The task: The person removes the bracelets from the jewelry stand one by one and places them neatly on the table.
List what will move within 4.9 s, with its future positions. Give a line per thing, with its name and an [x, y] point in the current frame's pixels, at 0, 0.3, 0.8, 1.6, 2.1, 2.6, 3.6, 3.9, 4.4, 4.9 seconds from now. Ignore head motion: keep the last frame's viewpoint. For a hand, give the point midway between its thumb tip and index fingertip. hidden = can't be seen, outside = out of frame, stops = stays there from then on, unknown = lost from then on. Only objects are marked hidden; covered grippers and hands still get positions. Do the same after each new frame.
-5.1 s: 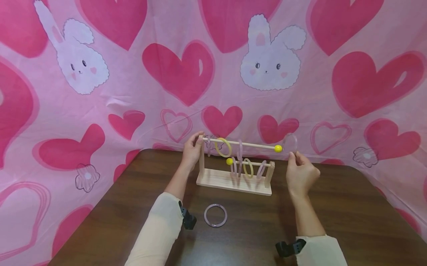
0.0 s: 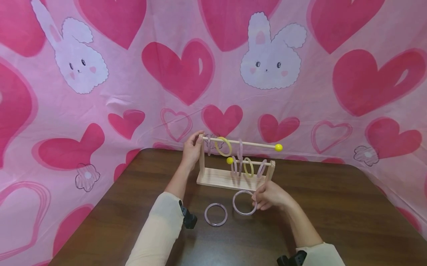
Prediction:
translucent mauve bangle: [245, 202] [243, 209] [243, 214] stops
right hand: [254, 202] [253, 207] [253, 211] [252, 213] [252, 214] [253, 213] [249, 178] [248, 163] [241, 153] [240, 152]

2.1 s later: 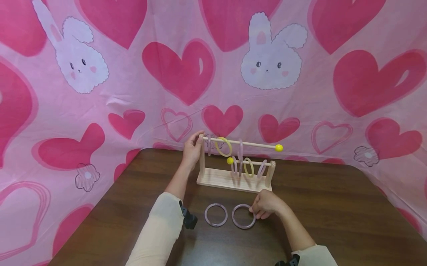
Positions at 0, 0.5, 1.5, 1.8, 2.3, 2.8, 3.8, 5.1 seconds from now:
right hand: [252, 214] [253, 213] [249, 178] [248, 163] [242, 154] [240, 152] [242, 152] [246, 150]

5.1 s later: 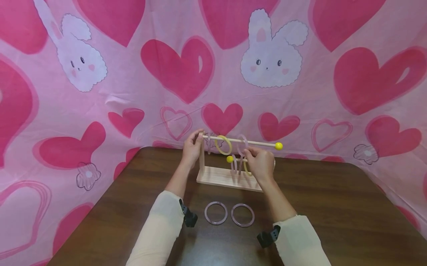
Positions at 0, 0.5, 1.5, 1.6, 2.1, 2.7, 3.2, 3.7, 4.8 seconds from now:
pale lilac-pink bangle: [242, 146] [244, 144] [249, 146] [249, 145] [251, 146] [254, 146] [257, 147] [260, 148] [266, 149]
right hand: [246, 149] [248, 148] [253, 149] [253, 149] [256, 150] [259, 150] [261, 151] [265, 152] [271, 152]

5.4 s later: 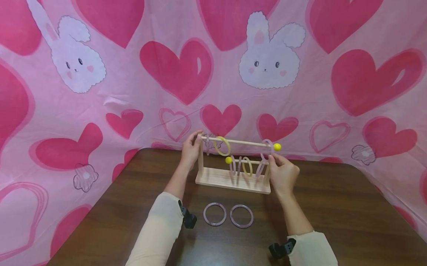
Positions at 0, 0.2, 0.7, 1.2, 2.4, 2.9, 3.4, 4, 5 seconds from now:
pale lilac-pink bangle: [268, 150] [268, 150] [271, 150] [273, 150] [280, 151] [285, 152] [290, 150] [293, 149] [288, 157]
right hand: [273, 155] [274, 155] [277, 155] [279, 155] [286, 156] [292, 156] [300, 155] [304, 153] [299, 159]

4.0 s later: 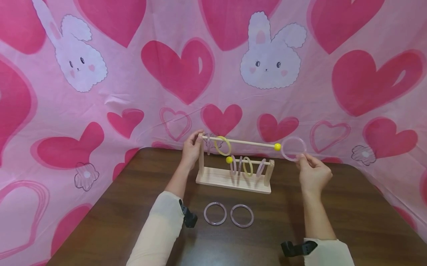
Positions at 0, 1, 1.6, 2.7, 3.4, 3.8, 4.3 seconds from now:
pale lilac-pink bangle: [294, 149] [289, 157] [285, 163] [278, 176] [275, 185] [274, 191] [273, 199]
right hand: [304, 153] [300, 159] [297, 167] [288, 178] [286, 186] [284, 191] [283, 199]

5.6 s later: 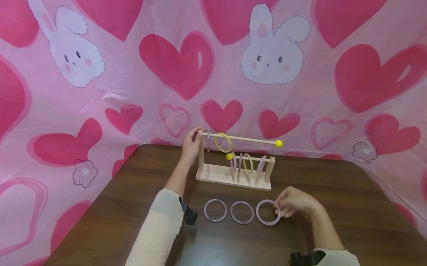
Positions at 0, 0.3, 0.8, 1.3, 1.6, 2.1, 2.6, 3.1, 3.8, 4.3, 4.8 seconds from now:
right hand: [278, 210] [278, 212] [279, 211] [280, 211] [280, 211] [280, 204] [275, 191] [266, 173] [248, 156] [239, 148] [230, 146]

